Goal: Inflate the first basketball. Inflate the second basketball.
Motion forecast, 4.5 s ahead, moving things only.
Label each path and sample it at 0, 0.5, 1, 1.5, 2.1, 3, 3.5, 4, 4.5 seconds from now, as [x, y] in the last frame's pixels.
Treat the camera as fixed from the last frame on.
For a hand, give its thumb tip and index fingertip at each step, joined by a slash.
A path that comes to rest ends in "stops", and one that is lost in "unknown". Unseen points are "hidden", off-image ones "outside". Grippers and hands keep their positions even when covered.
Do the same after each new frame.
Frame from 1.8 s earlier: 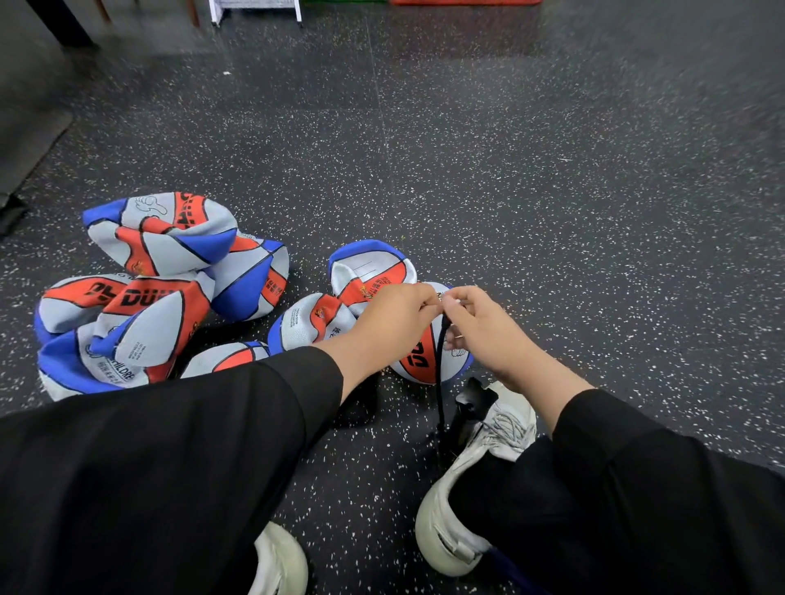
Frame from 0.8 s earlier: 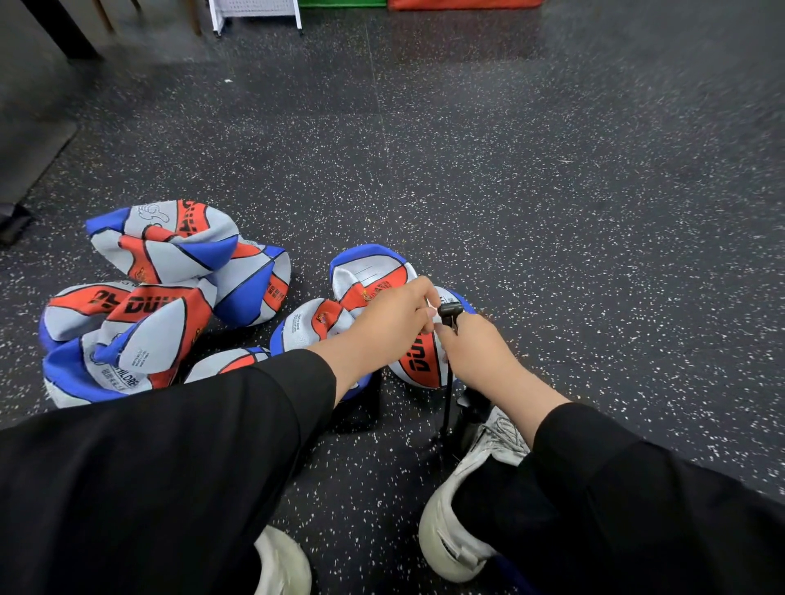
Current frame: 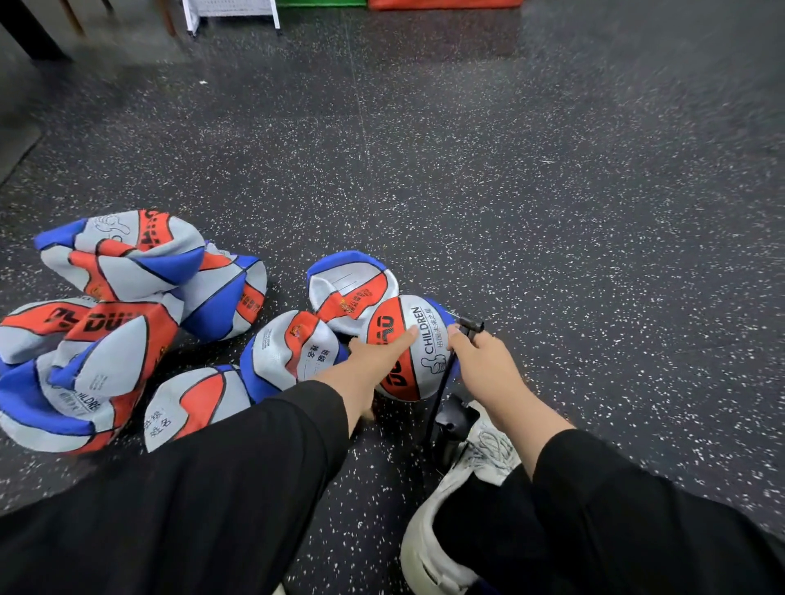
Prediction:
round red, white and blue basketball: [408, 347] [476, 305] [485, 296] [492, 298] stops
crumpled red, white and blue basketball: [292, 357] [292, 357] [292, 357] [292, 357] [306, 374] [359, 267] [363, 294] [367, 313] [379, 349]
black air pump with hose: [449, 427] [458, 425] [458, 426] [453, 430] [445, 436] [447, 433] [446, 434] [443, 440] [443, 446]
left hand: [420, 323]/[363, 343] [467, 304]/[439, 278] [432, 290]/[434, 275] [298, 277]/[288, 277] [306, 345]/[281, 329] [305, 252]/[315, 251] [317, 305]/[335, 298] [333, 324]/[350, 323] [411, 347]/[357, 312]
right hand: [450, 326]/[445, 347] [489, 319]/[494, 312] [478, 314]/[498, 299] [451, 318]/[453, 348] [404, 317]/[429, 297] [421, 309]/[437, 288] [435, 299]/[428, 300] [418, 292]/[425, 325] [397, 336]/[406, 342]

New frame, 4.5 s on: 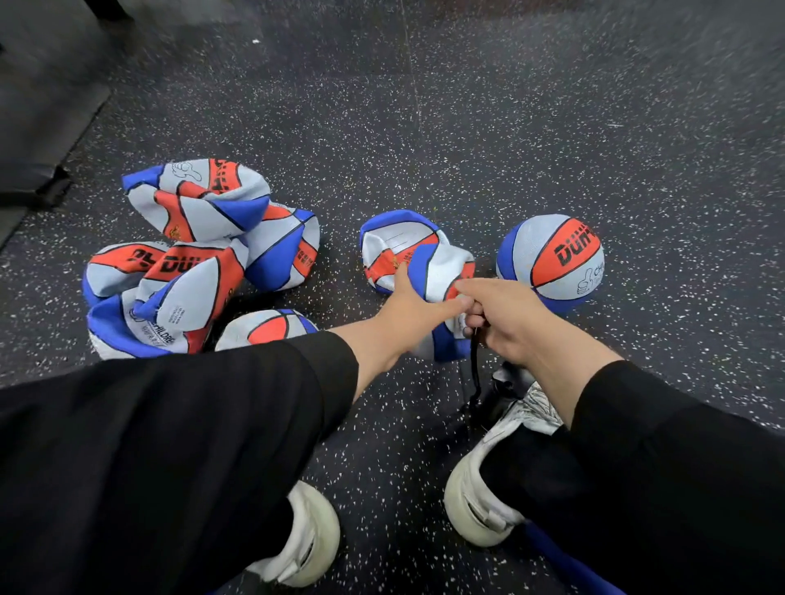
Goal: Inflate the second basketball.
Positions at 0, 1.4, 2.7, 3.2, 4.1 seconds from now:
crumpled red, white and blue basketball: [439, 298] [423, 283] [427, 271] [406, 258] [420, 305]
left hand: [472, 298]/[415, 264] [377, 263]/[385, 253] [379, 248]/[384, 240] [342, 258]/[375, 266] [389, 261]/[406, 274]
right hand: [457, 288]/[468, 293] [479, 270]/[471, 277] [487, 264]/[477, 268] [469, 273]/[460, 279] [462, 282]/[454, 288]

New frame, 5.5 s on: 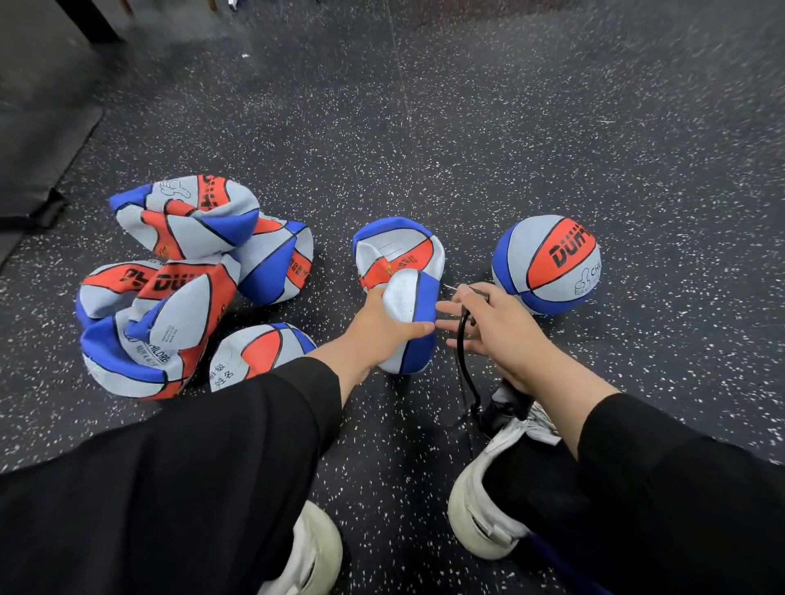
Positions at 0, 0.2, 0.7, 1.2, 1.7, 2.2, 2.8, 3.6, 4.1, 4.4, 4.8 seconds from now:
crumpled red, white and blue basketball: [408, 321] [402, 319] [416, 285] [428, 279] [445, 268] [439, 270] [434, 279] [432, 287] [412, 139] [401, 22] outside
black air pump with hose: [503, 407] [503, 406] [504, 404] [502, 405] [502, 405] [500, 406] [503, 406] [502, 401] [507, 408] [513, 442] [513, 442]
left hand: [432, 321]/[393, 285] [425, 310]/[386, 289] [383, 271]/[397, 270] [413, 264]/[421, 272] [401, 309]/[416, 270] [412, 307]/[397, 249] [413, 323]/[389, 261] [406, 314]/[391, 277] [376, 215]/[338, 148] [363, 180]/outside outside
right hand: [459, 285]/[449, 293] [470, 277]/[461, 282] [482, 272]/[468, 279] [486, 277]/[473, 283] [493, 274]/[480, 284] [480, 279]/[472, 286] [491, 274]/[481, 280] [492, 267]/[484, 273] [499, 110]/[490, 139] outside outside

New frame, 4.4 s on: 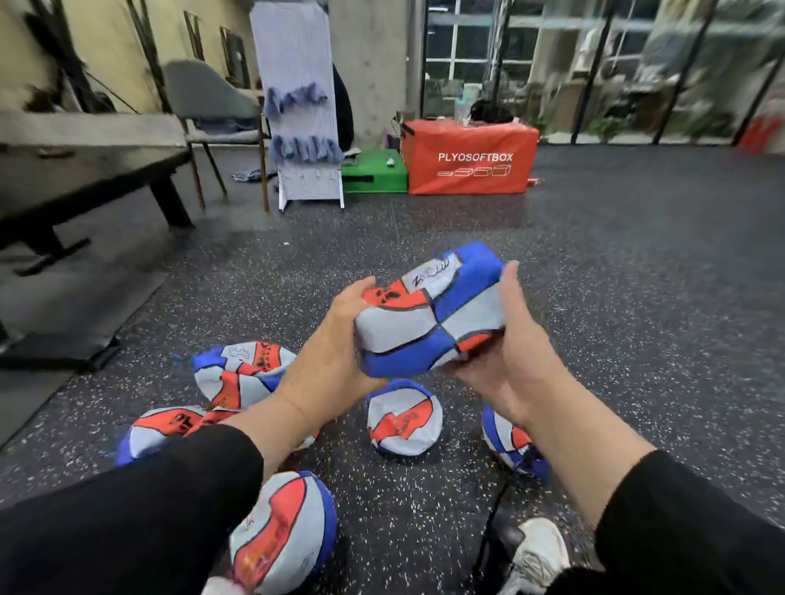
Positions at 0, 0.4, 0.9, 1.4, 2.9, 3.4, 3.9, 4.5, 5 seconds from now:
crumpled red, white and blue basketball: [430, 310] [429, 308] [430, 306] [415, 423] [441, 483] [443, 484] [445, 487] [448, 484] [444, 489]
left hand: [404, 376]/[377, 284] [408, 302]/[392, 260] [456, 320]/[389, 260] [444, 417]/[424, 387] [461, 505]/[437, 451] [464, 508]/[441, 451] [462, 515]/[444, 453] [466, 503]/[447, 457] [464, 496]/[445, 463]
right hand: [511, 267]/[445, 279] [456, 284]/[437, 266] [446, 325]/[442, 272] [529, 387]/[526, 403] [461, 456]/[457, 458] [461, 458]/[456, 459] [456, 467]/[461, 469] [464, 456]/[468, 457] [462, 465]/[468, 471]

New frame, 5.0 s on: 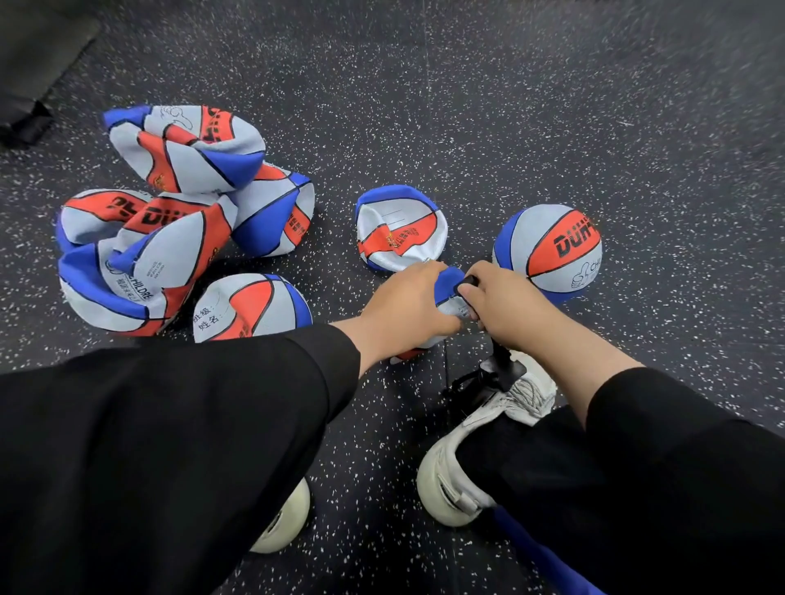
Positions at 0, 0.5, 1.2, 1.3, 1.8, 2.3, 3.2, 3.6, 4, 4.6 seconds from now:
crumpled red, white and blue basketball: [435, 309] [436, 323] [440, 319] [438, 320] [442, 315] [447, 326] [420, 314] [410, 312] [403, 314] [408, 301]
black air pump with hose: [491, 374] [492, 376] [488, 377] [488, 377] [494, 377] [496, 379] [489, 388] [466, 396] [462, 398] [459, 402]
left hand: [459, 318]/[442, 282] [468, 339]/[449, 280] [453, 331]/[429, 310] [450, 325]/[428, 311] [444, 309]/[432, 310] [441, 313]/[432, 314] [426, 317]/[408, 270] [425, 316]/[407, 257] [413, 329]/[402, 259] [401, 238]/[397, 209]
right hand: [462, 285]/[469, 293] [466, 302]/[473, 315] [477, 290]/[489, 313] [476, 287]/[489, 310] [472, 280]/[481, 298] [467, 290]/[482, 304] [488, 329]/[497, 328] [483, 317]/[492, 338] [486, 336]/[487, 344] [488, 381]/[482, 383]

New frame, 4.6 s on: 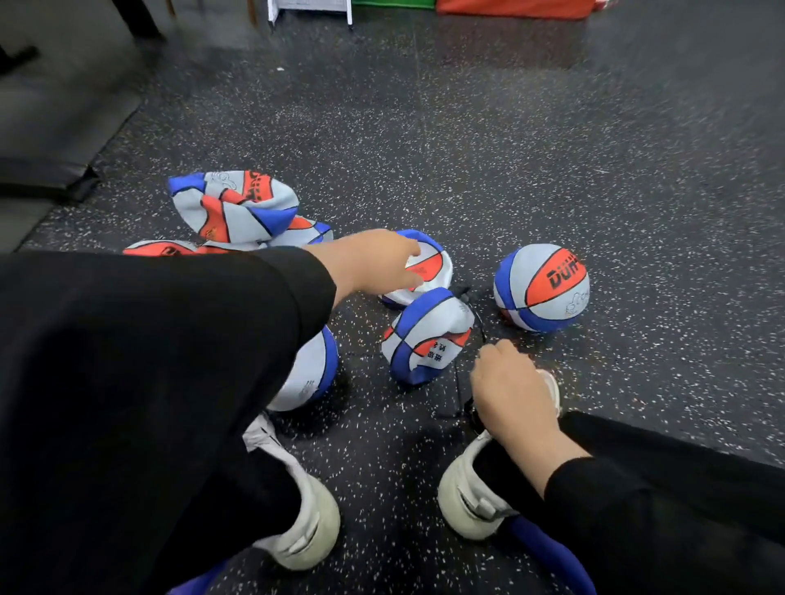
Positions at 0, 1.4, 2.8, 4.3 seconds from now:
black air pump with hose: [476, 412] [480, 384] [470, 405] [475, 403]
left hand: [419, 276]/[413, 251] [279, 393]/[312, 358] [366, 358]/[389, 327] [332, 377]/[344, 357]
right hand: [498, 398]/[494, 398] [496, 315]/[489, 313] [474, 363]/[476, 371] [484, 346]/[493, 361]

